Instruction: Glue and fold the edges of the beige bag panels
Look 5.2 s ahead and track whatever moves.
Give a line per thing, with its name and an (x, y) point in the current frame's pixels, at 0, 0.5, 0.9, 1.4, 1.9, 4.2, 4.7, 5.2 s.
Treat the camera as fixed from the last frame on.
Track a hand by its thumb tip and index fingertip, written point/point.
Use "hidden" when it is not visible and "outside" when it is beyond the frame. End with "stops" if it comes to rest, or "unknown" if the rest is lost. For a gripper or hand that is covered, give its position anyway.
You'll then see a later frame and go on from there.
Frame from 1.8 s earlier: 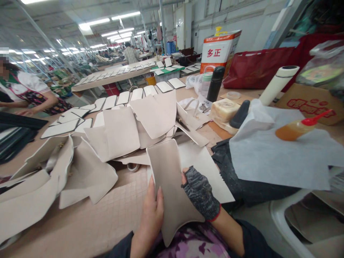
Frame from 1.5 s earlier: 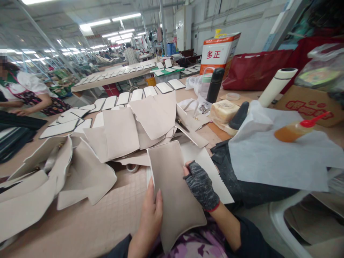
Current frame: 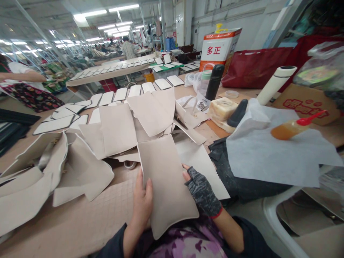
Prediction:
beige bag panel: (164, 183) (163, 180) (166, 184) (171, 188) (174, 189) hidden hidden hidden
beige bag panel: (186, 116) (186, 116) (186, 116) (186, 116) (186, 116) (187, 108) (176, 140) (165, 172)
right hand: (185, 172)/(180, 168) (188, 183)/(184, 183) (189, 173)/(186, 178) (188, 165)/(187, 170) (193, 164)/(188, 163) (193, 108)/(193, 105) unknown

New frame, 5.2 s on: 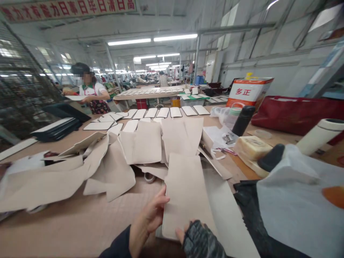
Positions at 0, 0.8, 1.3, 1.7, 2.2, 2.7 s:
beige bag panel: (185, 195) (190, 203) (185, 207) (180, 207) (176, 218) (174, 226)
left hand: (170, 198)/(174, 180) (180, 193)/(180, 187) (171, 198)/(166, 186) (190, 203)/(186, 210) (186, 205)/(181, 209) (180, 207)/(178, 213)
right hand: (181, 236)/(181, 233) (216, 196)/(213, 189) (212, 190)/(206, 197) (196, 198)/(195, 205) (189, 201)/(187, 208) (184, 202)/(182, 206)

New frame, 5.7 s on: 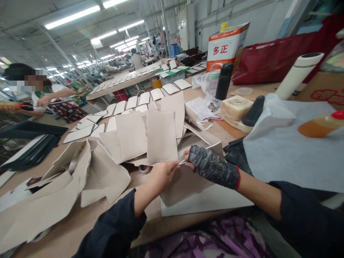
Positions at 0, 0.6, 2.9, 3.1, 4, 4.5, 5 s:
beige bag panel: (162, 136) (162, 136) (162, 136) (156, 137) (167, 168) (171, 184) (176, 193)
left hand: (178, 167)/(181, 166) (178, 167)/(182, 161) (175, 161)/(175, 152) (171, 160)/(172, 152) (157, 185)/(157, 180) (166, 174)/(161, 164) (161, 178)/(163, 175)
right hand: (189, 160)/(183, 153) (203, 156)/(200, 152) unknown

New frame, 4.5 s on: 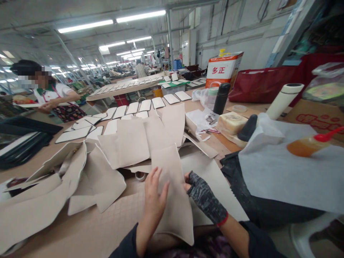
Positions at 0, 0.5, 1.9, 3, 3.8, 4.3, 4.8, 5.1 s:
beige bag panel: (172, 192) (176, 204) (173, 196) hidden hidden hidden hidden hidden
beige bag panel: (170, 123) (170, 123) (170, 123) (170, 124) (171, 159) (175, 185) (175, 186) (184, 189)
left hand: (165, 182)/(161, 171) (161, 186)/(162, 184) (158, 179)/(158, 177) (182, 148)/(180, 141) (187, 191)/(190, 187) (185, 176)/(180, 182) (178, 180)/(177, 186) (175, 186)/(173, 193)
right hand: (184, 184)/(185, 183) (187, 179)/(188, 183) (191, 195)/(193, 207) unknown

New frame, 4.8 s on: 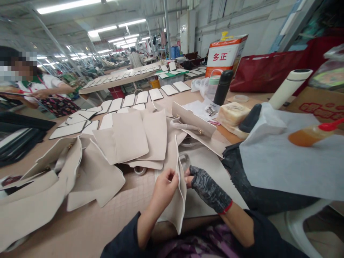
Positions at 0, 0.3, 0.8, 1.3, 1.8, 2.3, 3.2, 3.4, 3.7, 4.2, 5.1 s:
beige bag panel: (175, 183) (187, 187) (194, 204) (209, 205) (211, 200) (212, 199) (213, 187) (216, 187) (218, 189) (209, 199) hidden
left hand: (178, 174)/(177, 180) (176, 181)/(174, 187) (192, 185)/(191, 186) (177, 172)/(183, 167) (176, 178)/(181, 177) (194, 180)/(198, 176) (197, 171)/(199, 170) (204, 172)/(206, 171) (213, 171)/(214, 170) (205, 178)/(205, 175) (236, 218)/(226, 211)
right hand: (183, 179)/(184, 180) (199, 173)/(200, 170) (199, 193)/(194, 178) unknown

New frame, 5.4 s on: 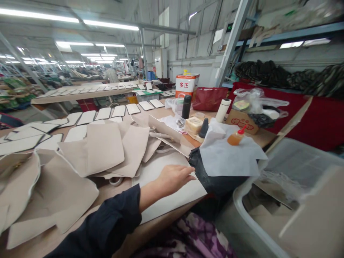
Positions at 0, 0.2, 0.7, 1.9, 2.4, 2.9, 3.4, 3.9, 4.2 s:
beige bag panel: (166, 133) (166, 133) (164, 128) (151, 195) (157, 200) (161, 201) (162, 202) (160, 202) (155, 199)
left hand: (194, 179)/(194, 170) (184, 180)/(184, 175) (164, 173)/(164, 170) (144, 194)/(142, 193) (149, 197)/(147, 194) (153, 201)/(151, 198) (155, 201)/(153, 198) (152, 198)/(149, 195) (146, 196)/(143, 194)

